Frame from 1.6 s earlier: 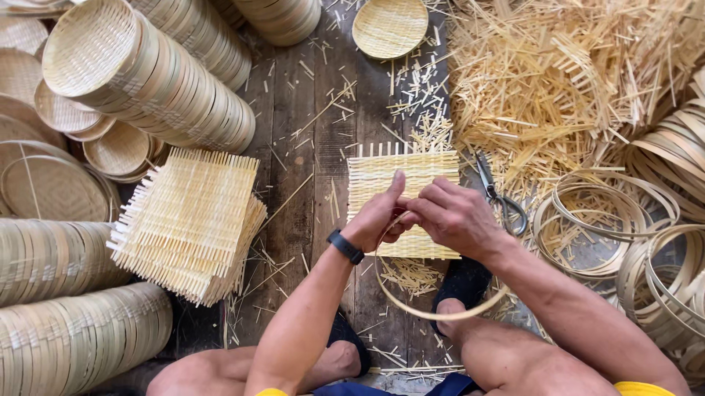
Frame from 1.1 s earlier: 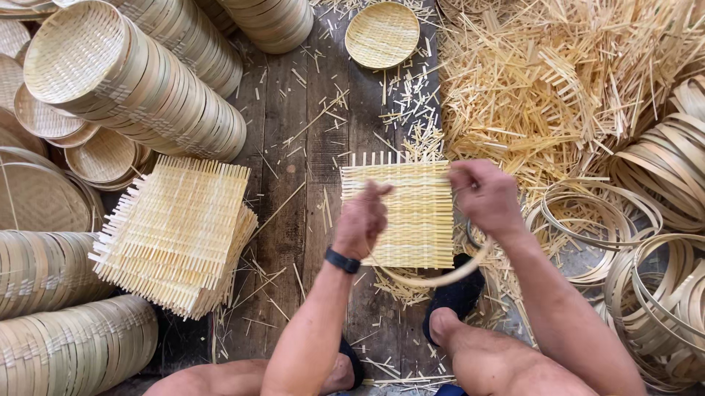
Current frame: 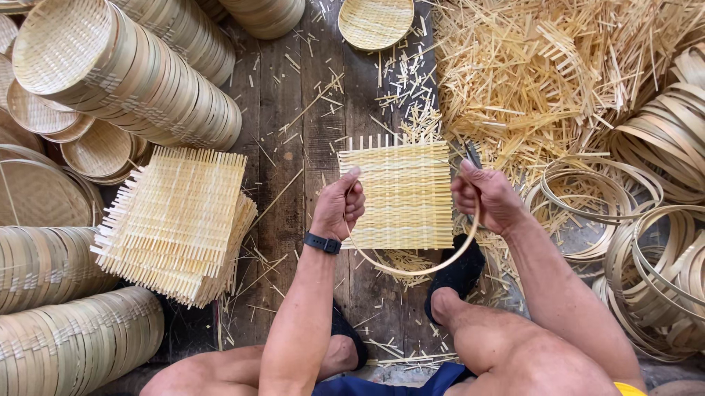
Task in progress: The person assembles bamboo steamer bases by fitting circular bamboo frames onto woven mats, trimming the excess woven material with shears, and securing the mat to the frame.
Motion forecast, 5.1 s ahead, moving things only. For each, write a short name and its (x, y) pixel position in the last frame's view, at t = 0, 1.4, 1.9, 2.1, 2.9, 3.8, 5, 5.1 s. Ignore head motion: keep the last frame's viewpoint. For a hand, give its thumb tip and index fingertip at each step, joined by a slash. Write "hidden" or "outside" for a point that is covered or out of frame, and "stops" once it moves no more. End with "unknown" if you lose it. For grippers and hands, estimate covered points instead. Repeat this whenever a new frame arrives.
thin bamboo hoop: (412, 220) (395, 202) (397, 205) (396, 201) (395, 199) (396, 193) (397, 200) (397, 198)
left hand: (353, 170)/(352, 189) (353, 205)/(345, 196) (355, 207)/(348, 203) (354, 203)/(347, 197) (352, 199)/(346, 195) (362, 180)/(353, 172) (395, 153)/(390, 161) (396, 153)/(389, 163)
right hand: (471, 161)/(469, 188) (440, 189)/(441, 183) (440, 197)/(438, 199) (439, 193)/(443, 188) (437, 191)/(443, 186) (398, 203)/(413, 168) (408, 154)/(412, 171) (409, 153)/(416, 171)

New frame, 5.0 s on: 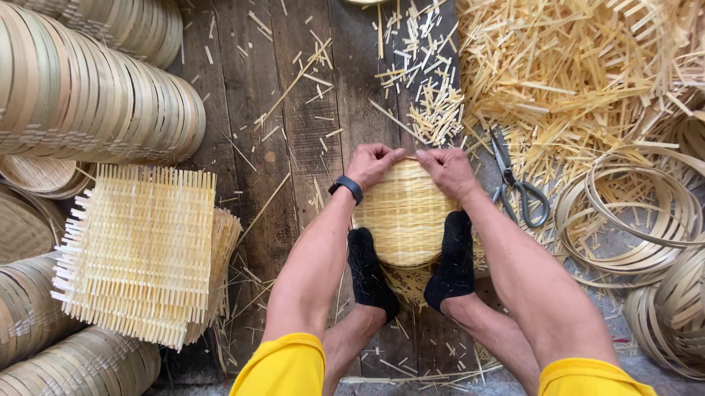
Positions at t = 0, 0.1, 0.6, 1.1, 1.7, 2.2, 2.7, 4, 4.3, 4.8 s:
woven bamboo mat: (405, 212) (405, 210) (406, 209) (406, 224) (405, 226) (404, 225) (405, 224) (410, 233) stops
thin bamboo hoop: (405, 212) (405, 210) (406, 209) (406, 227) (402, 228) (402, 226) (403, 225) (410, 233) stops
round wooden mold with handle: hidden hidden hidden (404, 216) (401, 225) (404, 224) (405, 223) (412, 231) stops
metal shears: (511, 181) (511, 181) (511, 181) (511, 181) (497, 197) (483, 234) (485, 224) (480, 202) (461, 199) (467, 200)
left hand: (403, 153)/(396, 159) (403, 152)/(395, 162) (413, 175)/(387, 152) (391, 253)/(402, 243) (423, 230)/(367, 199) (421, 242)/(380, 192) (429, 240)/(388, 194) (437, 242)/(390, 201) (425, 246)/(404, 196) (436, 245)/(418, 198)
right hand: (418, 156)/(423, 174) (420, 157)/(429, 176) (446, 150)/(432, 165) (553, 228)/(561, 235) (498, 235)/(503, 228) (460, 254)/(467, 257) (475, 240)/(507, 228) (491, 217)/(514, 204) (488, 203)/(497, 204) (494, 201)/(502, 204)

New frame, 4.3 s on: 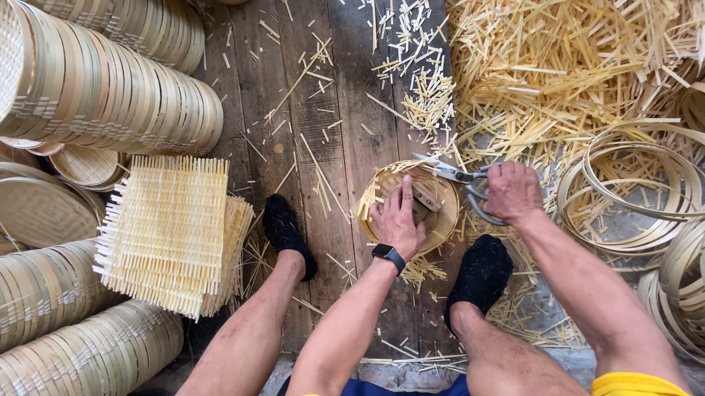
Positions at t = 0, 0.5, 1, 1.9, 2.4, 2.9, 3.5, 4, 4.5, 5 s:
woven bamboo mat: (411, 206) (407, 206) (408, 209) (409, 206) (409, 210) (399, 211) (401, 215) (402, 218) (400, 224) (410, 226)
thin bamboo hoop: (411, 206) (407, 206) (408, 209) (409, 206) (409, 210) (399, 211) (401, 215) (402, 218) (400, 224) (410, 226)
round wooden mold with handle: (413, 204) (409, 206) (410, 209) (410, 205) (410, 208) (400, 210) (402, 214) (403, 218) (401, 224) (408, 228)
metal shears: (467, 179) (474, 181) (475, 181) (481, 183) (481, 182) (469, 180) (455, 178) (473, 163) (468, 172) (516, 128)
woven bamboo offcut strip: hidden hidden (439, 174) (486, 181) (502, 187) (492, 190) (492, 191) (511, 179) (510, 176) (528, 143)
left hand: (426, 223)/(401, 173) (435, 221)/(415, 175) (426, 233)/(430, 191) (429, 225)/(404, 179) (420, 239)/(420, 185) (427, 216)/(402, 176) (420, 239)/(429, 203) (423, 239)/(431, 224) (428, 248)/(423, 247) (395, 179)/(389, 180)
right hand: (493, 181)/(502, 182) (501, 180)/(509, 182) (487, 189)/(509, 179) (499, 185)/(506, 181) (483, 185)/(503, 176) (478, 187)/(490, 171) (468, 179)/(483, 178) (488, 172)/(511, 179) (518, 151)/(515, 153) (471, 189)/(484, 182)

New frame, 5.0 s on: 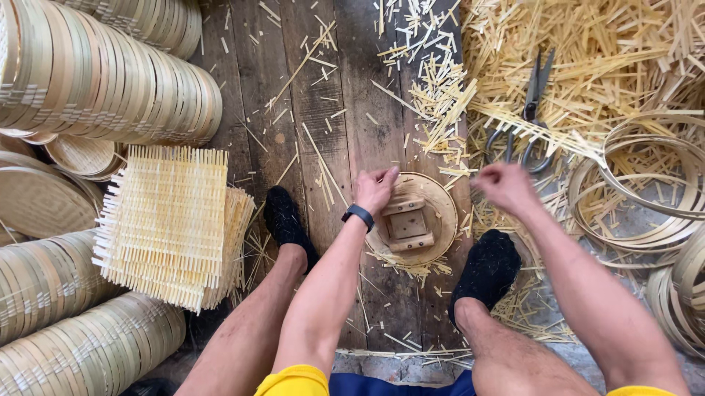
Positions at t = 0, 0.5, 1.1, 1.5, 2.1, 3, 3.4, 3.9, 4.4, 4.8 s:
woven bamboo mat: (411, 219) (420, 225) (413, 226) (416, 208) (412, 202) (383, 223) (390, 203) hidden hidden hidden
thin bamboo hoop: (411, 219) (420, 225) (413, 226) (416, 208) (412, 202) (387, 222) (390, 203) hidden hidden hidden
round wooden mold with handle: (409, 221) (417, 229) (413, 227) (413, 205) (413, 198) (410, 221) (455, 198) (439, 200) (411, 194) (411, 193)
woven bamboo mat: (165, 217) (165, 217) (165, 217) (165, 217) (165, 217) (165, 217) (165, 217) (165, 217) (165, 217) (158, 230)
left hand: (397, 171)/(390, 171) (419, 180)/(413, 175) (373, 220)/(368, 219) (376, 224)/(376, 221) (393, 237)/(377, 221) (357, 195)/(366, 199) (350, 205)/(349, 204) (410, 190)/(416, 193) (249, 200)/(204, 180) (223, 217)/(187, 202)
right hand: (475, 181)/(488, 174) (457, 206)/(462, 207) (455, 223)/(463, 224) (459, 221)/(459, 218) (446, 222)/(458, 212) (418, 251)/(434, 190) (457, 233)/(491, 176) (477, 207)/(456, 180) (449, 206)/(445, 218) (457, 210)/(450, 221)

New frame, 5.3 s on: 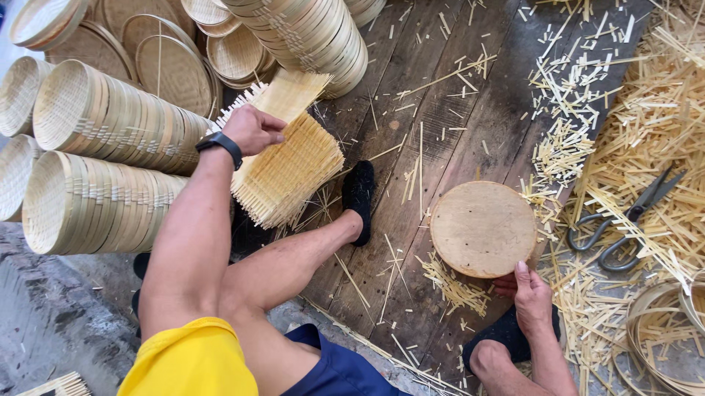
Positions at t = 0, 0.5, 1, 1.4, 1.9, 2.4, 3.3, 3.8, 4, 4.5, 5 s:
woven bamboo mat: (275, 105) (287, 91) (498, 237) (486, 233) (487, 228) (491, 222) stops
thin bamboo hoop: hidden hidden hidden hidden hidden hidden outside (686, 294) (618, 279) (601, 323) (546, 330)
thin bamboo hoop: hidden hidden hidden hidden hidden hidden outside (672, 289) outside outside outside
left hand: (281, 141)/(283, 128) (277, 119)/(283, 110) (448, 284)/(466, 274) (434, 217)/(429, 212) (441, 222)/(427, 188) (466, 273)/(499, 238) (479, 277)/(505, 237) (629, 286)/(642, 279) (567, 229)/(581, 231) (554, 238)/(567, 237) (537, 189)/(513, 242)
right hand: (520, 264)/(506, 271) (541, 265)/(527, 264) (560, 254)/(542, 250) (527, 256)/(533, 249) (529, 255)/(539, 251) (645, 274)/(670, 275) outside (691, 360)/(697, 353) outside (613, 274)/(643, 257) (538, 248)/(534, 235)

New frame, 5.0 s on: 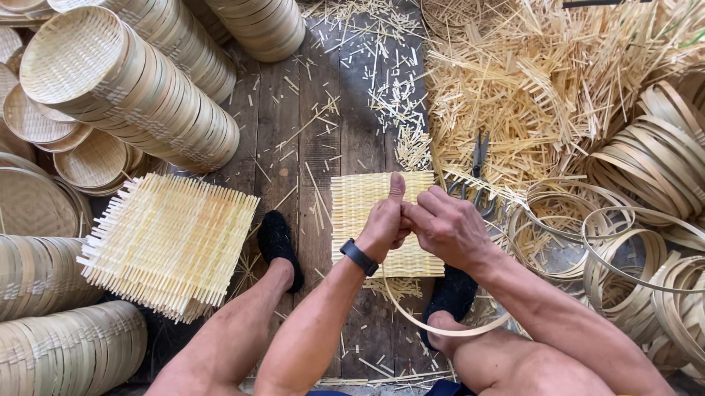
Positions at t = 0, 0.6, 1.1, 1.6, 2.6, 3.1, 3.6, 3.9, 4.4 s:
woven bamboo mat: (387, 224) (387, 224) (387, 224) (387, 224) (387, 224) (387, 224) (387, 224) (387, 208) (393, 205)
thin bamboo hoop: (449, 275) (425, 209) (411, 221) (394, 213) (385, 219) (387, 220) (383, 224) (388, 218) (390, 217)
left hand: (396, 175)/(400, 221) (357, 162)/(368, 176) (359, 172)/(350, 192) (348, 201)/(345, 195) (343, 223)/(339, 217) (345, 225)/(340, 218) (343, 229)/(337, 224) (374, 190)/(369, 180) (383, 178)/(381, 177)
right hand: (416, 217)/(409, 208) (469, 148)/(454, 168) (452, 163)/(476, 187) (433, 199)/(439, 198) (426, 210)/(431, 207) (427, 211)/(432, 207) (421, 213)/(426, 209) (361, 263)/(364, 219) (369, 248)/(371, 215)

